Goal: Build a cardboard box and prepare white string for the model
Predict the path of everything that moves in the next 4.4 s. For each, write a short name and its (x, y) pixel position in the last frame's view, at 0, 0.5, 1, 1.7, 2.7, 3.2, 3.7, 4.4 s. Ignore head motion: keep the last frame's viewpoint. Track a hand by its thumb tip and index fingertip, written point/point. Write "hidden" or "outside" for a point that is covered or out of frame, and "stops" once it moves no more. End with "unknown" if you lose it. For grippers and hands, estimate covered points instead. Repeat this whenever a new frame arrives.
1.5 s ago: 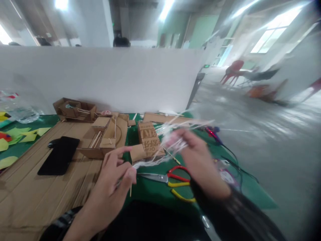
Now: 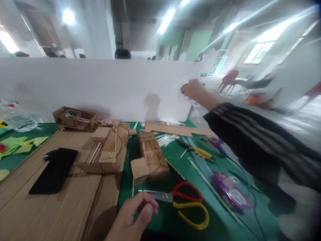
white string bundle: (167, 135) (166, 118) (170, 122) stops
printed cardboard box: (151, 157) (151, 157) (151, 157) (151, 157) (156, 155) (158, 154) (158, 155) (160, 156)
left hand: (151, 201)/(156, 210) (147, 193)/(146, 198) (146, 194)/(147, 200) (139, 181)/(130, 158) (141, 179)/(140, 161) (139, 176)/(139, 167) (141, 177)/(140, 168) (142, 179)/(139, 166)

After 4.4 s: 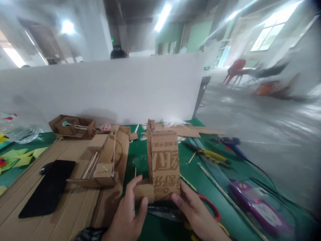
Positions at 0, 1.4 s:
left hand: (143, 196)/(140, 178) (145, 196)/(144, 188)

